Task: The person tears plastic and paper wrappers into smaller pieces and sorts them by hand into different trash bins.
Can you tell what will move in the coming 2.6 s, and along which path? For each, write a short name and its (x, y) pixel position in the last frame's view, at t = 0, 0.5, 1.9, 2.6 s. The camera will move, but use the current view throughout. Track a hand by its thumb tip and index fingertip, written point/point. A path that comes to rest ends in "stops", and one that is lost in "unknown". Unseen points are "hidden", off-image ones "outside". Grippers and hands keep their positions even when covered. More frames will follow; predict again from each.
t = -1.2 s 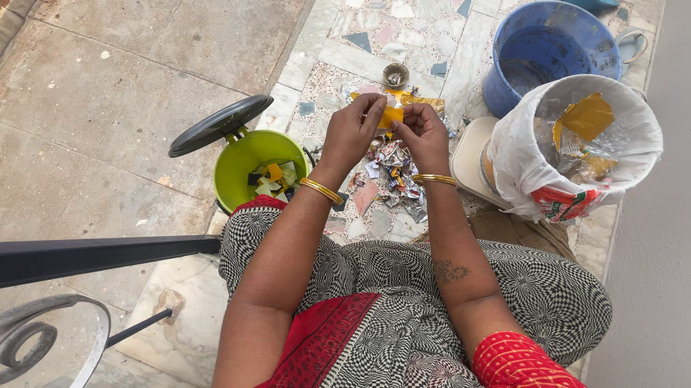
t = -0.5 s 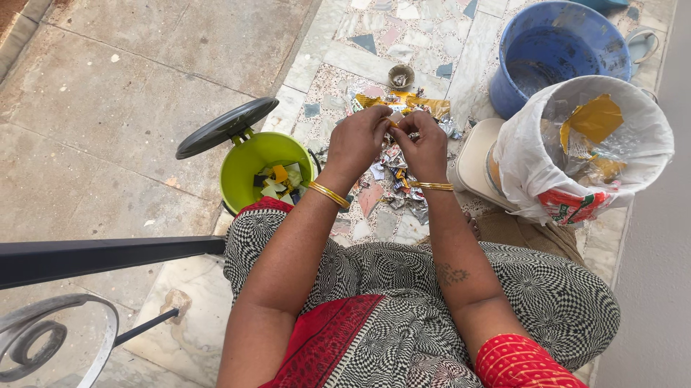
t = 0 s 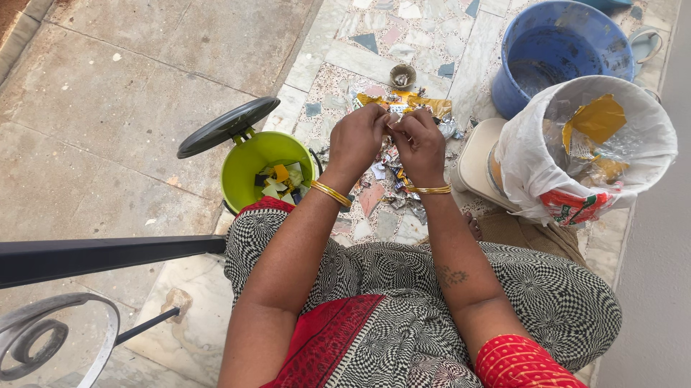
small yellow and white wrapper piece: (391, 121) (379, 113) (388, 120) (388, 124)
left hand: (386, 116)/(383, 119) (373, 103)/(370, 106) (391, 115)/(384, 113) (388, 118)/(381, 122)

